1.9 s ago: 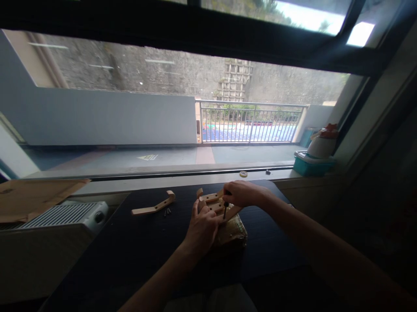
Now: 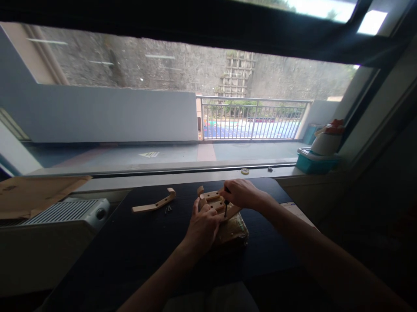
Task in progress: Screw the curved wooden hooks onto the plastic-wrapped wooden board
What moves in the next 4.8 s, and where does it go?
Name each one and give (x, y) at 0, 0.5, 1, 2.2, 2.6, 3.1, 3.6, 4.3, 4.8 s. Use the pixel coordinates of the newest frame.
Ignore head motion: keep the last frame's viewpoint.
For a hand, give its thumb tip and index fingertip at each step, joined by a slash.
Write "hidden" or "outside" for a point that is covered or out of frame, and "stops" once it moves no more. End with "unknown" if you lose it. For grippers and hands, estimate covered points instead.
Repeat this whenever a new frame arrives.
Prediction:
small black-handled screwdriver: (227, 201) (224, 204) (234, 201) (232, 222) (242, 216) (231, 209) (227, 208) stops
left hand: (218, 221)/(227, 223) (218, 222)/(225, 224) (219, 221)/(227, 222) (222, 218)/(218, 222) stops
right hand: (220, 193)/(226, 196) (221, 196)/(223, 197) (234, 197)/(235, 201) (240, 232)/(232, 221) (244, 223)/(236, 215) (232, 209)/(233, 214) (229, 212)/(230, 216) (224, 208)/(221, 208) (225, 206)/(225, 202)

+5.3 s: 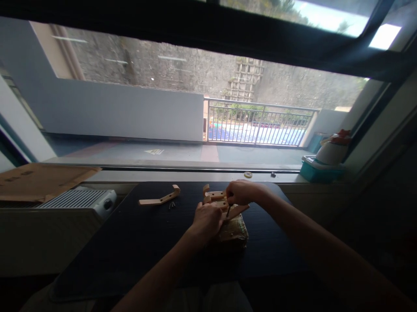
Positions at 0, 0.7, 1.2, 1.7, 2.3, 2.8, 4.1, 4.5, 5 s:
right hand: (231, 203)/(229, 204) (231, 203)/(230, 201) (230, 201)/(227, 203) (231, 203)/(229, 202) (230, 202)/(227, 200) (229, 198)/(230, 199) (223, 195)/(225, 196) (230, 199)/(229, 203) (228, 200)/(228, 199)

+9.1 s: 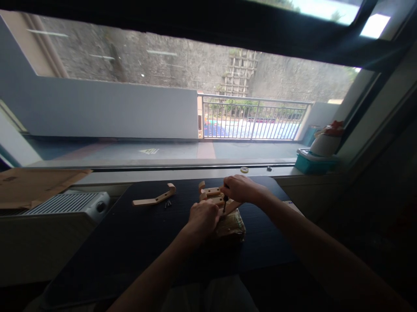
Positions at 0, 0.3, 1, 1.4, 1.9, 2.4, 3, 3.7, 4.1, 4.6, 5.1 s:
left hand: (219, 212)/(217, 218) (219, 215)/(217, 220) (220, 214)/(217, 220) (221, 214)/(218, 219) (220, 214)/(217, 219) (209, 222)/(210, 202) (209, 218)/(205, 205) (208, 219)/(204, 207) (209, 217)/(208, 210) (208, 219)/(202, 205) (208, 219)/(204, 207)
right hand: (222, 190)/(227, 193) (226, 194)/(225, 195) (225, 195)/(224, 196) (221, 189)/(226, 192) (224, 192)/(224, 195) (230, 201)/(229, 200) (224, 196)/(225, 196) (218, 191)/(221, 192) (221, 194)/(221, 194) (217, 193)/(222, 193) (220, 191)/(224, 193)

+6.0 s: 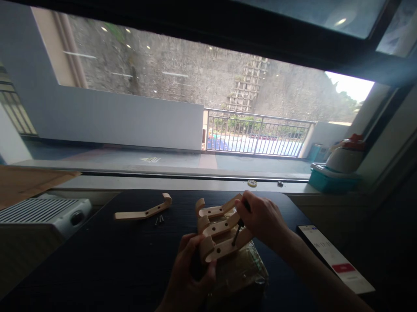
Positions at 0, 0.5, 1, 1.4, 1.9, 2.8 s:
right hand: (237, 202)/(242, 210) (236, 217)/(236, 218) (240, 218)/(239, 212) (234, 211)/(237, 215) (240, 218)/(238, 221) (237, 214)/(237, 218)

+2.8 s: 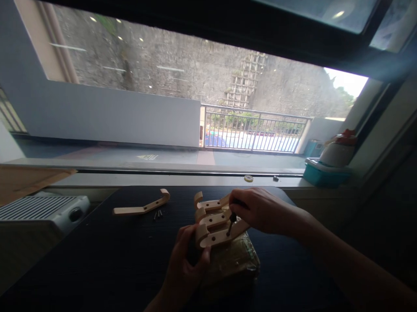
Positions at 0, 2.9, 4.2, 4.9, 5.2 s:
right hand: (232, 206)/(232, 210) (225, 204)/(224, 205) (226, 212)/(235, 217) (232, 209)/(234, 212) (232, 211)/(234, 211)

